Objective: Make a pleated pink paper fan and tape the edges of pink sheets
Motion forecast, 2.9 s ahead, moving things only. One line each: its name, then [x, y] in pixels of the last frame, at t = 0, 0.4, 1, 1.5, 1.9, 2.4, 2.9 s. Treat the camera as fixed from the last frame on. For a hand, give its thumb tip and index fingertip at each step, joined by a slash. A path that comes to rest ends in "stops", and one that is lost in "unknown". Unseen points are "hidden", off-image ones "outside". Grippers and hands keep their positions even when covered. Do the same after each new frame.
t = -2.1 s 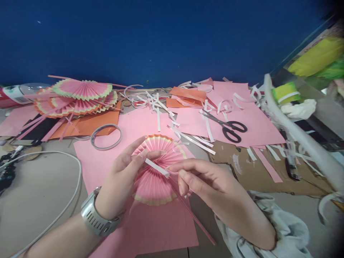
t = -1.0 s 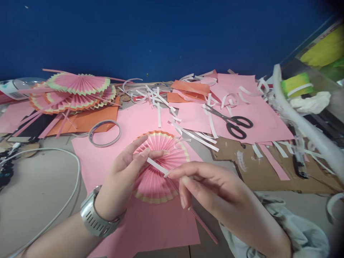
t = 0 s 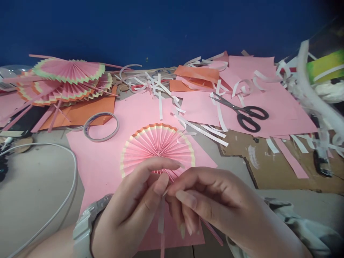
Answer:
thin pink paper stick: [162, 224] [159, 208] [160, 197] [173, 176] [173, 175] [172, 173] [172, 178]
white tape strip: [161, 216] [143, 177] [142, 169] [156, 148] [155, 150] [157, 145] [153, 151]
left hand: [166, 175]/[173, 167] [134, 145]/[132, 125] [127, 143]/[122, 122] [156, 163]/[161, 175] [167, 171]/[170, 179] [160, 167]/[157, 184] [166, 170]/[169, 176]
right hand: [177, 193]/[170, 203] [173, 186]/[167, 164] [157, 209]/[160, 200] [174, 177]/[174, 191] [173, 175]/[175, 188] [176, 169]/[179, 183] [175, 175]/[177, 186]

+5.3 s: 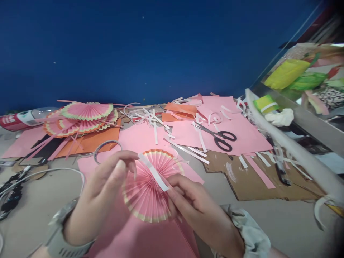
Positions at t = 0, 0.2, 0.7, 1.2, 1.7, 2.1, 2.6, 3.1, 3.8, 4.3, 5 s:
thin pink paper stick: [169, 188] [162, 196] [160, 201] [162, 201] [163, 203] [163, 204] [160, 200] [160, 193] [159, 198] [159, 188] [159, 190]
white tape strip: [154, 173] [148, 181] [151, 184] [153, 183] [153, 181] [153, 179] [148, 176] [146, 173] [139, 177] [144, 172] [138, 168]
left hand: [127, 164]/[138, 166] [142, 169]/[141, 185] [150, 171]/[144, 189] [153, 174]/[146, 192] [156, 177]/[149, 194] [161, 182]/[153, 196] [156, 179]/[149, 191] [163, 184]/[157, 194] [142, 171]/[143, 178] [131, 155]/[128, 163] [154, 178]/[156, 186]
right hand: [166, 187]/[163, 198] [161, 194]/[160, 211] [159, 199]/[167, 217] [161, 200]/[166, 217] [160, 199]/[166, 218] [160, 199]/[164, 218] [157, 201]/[167, 228] [162, 194]/[168, 222] [160, 205]/[175, 220] [161, 191]/[171, 212] [163, 189]/[158, 202]

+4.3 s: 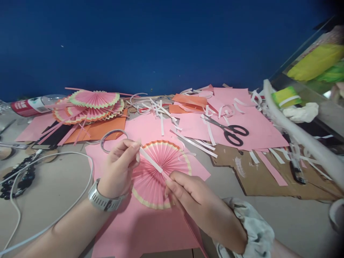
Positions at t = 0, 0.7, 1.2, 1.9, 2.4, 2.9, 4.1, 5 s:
thin pink paper stick: [166, 176] [166, 177] [171, 197] [178, 188] [152, 162] [151, 161] [168, 168] [162, 158]
white tape strip: [151, 160] [146, 155] [176, 164] [193, 171] [156, 141] [155, 139] hidden hidden
left hand: [139, 142]/[135, 150] [161, 166]/[163, 174] [177, 184]/[178, 201] [177, 188]/[178, 205] [151, 163]/[160, 170] [151, 160]/[160, 165] [168, 183]/[174, 182] [161, 165]/[167, 168]
right hand: [168, 179]/[177, 200] [171, 177]/[165, 189] [187, 160]/[179, 168] [185, 167]/[192, 189] [181, 167]/[175, 170] [177, 170]/[171, 172] [180, 177]/[170, 172] [240, 125]/[238, 132]

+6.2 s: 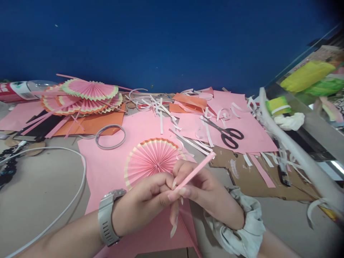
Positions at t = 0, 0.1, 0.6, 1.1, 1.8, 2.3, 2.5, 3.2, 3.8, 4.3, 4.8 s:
thin pink paper stick: [185, 181] [187, 180] [191, 182] [190, 183] [189, 183] [186, 186] [189, 185] [186, 183] [184, 181] [187, 184] [191, 188]
left hand: [180, 188]/[177, 201] [180, 188]/[176, 201] [178, 192]/[175, 205] [181, 193]/[177, 205] [180, 193]/[174, 205] [178, 188]/[180, 207] [178, 187]/[179, 207] [175, 182]/[172, 203] [175, 184]/[174, 202] [177, 185]/[174, 204] [178, 189]/[174, 209]
right hand: [179, 189]/[178, 185] [178, 189]/[178, 185] [188, 184]/[191, 185] [185, 192]/[185, 187] [204, 173]/[200, 167] [189, 181]/[191, 178] [191, 189]/[193, 185] [201, 178]/[199, 174] [196, 178]/[193, 177] [200, 179]/[199, 182] [208, 183]/[209, 184]

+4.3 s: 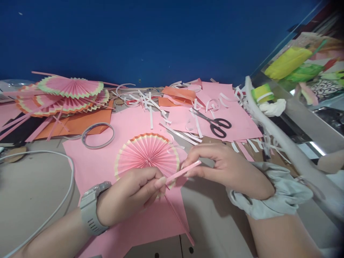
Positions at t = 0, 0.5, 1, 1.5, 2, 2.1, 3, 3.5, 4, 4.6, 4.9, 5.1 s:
thin pink paper stick: [175, 176] [178, 178] [175, 174] [177, 178] [177, 177] [176, 176] [175, 175] [164, 163] [169, 173] [160, 164] [166, 151] [179, 150]
left hand: [165, 177]/[163, 196] [166, 181]/[163, 201] [164, 178]/[163, 198] [167, 182]/[164, 201] [166, 180]/[163, 200] [166, 180]/[163, 200] [165, 178]/[163, 196] [155, 167]/[152, 190] [157, 168]/[166, 181] [140, 152]/[141, 155] [138, 148]/[137, 138] [139, 147]/[146, 133]
right hand: [187, 170]/[186, 173] [193, 173]/[195, 173] [220, 145]/[212, 142] [181, 182]/[182, 177] [200, 160]/[202, 158] [212, 154]/[208, 146] [186, 166]/[191, 169] [182, 157]/[176, 155] [167, 163]/[172, 167] [163, 168]/[166, 170] [178, 156]/[177, 160] [198, 157]/[197, 161]

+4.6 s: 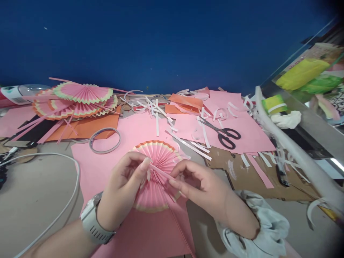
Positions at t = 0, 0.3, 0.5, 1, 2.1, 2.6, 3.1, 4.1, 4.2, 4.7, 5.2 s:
thin pink paper stick: [166, 176] [172, 162] [187, 162] [174, 185] [185, 196] [184, 189] [184, 182] [163, 159] [163, 158] [159, 170] [161, 176]
pleated pink paper fan: [154, 173] [154, 173] [154, 173] [143, 179] [137, 181] [138, 181] [137, 181] [139, 184] [140, 183] stops
left hand: [147, 161]/[147, 164] [144, 157]/[144, 146] [146, 157]/[153, 142] [153, 182]/[150, 160] [138, 199]/[146, 165] [138, 199]/[145, 165] [139, 198]/[155, 177] [140, 206]/[155, 176] [137, 204]/[152, 176] [138, 205]/[149, 176] [138, 205]/[148, 175]
right hand: [170, 181]/[172, 182] [185, 168]/[184, 172] [207, 171]/[206, 175] [182, 190]/[186, 201] [201, 193]/[207, 200] unknown

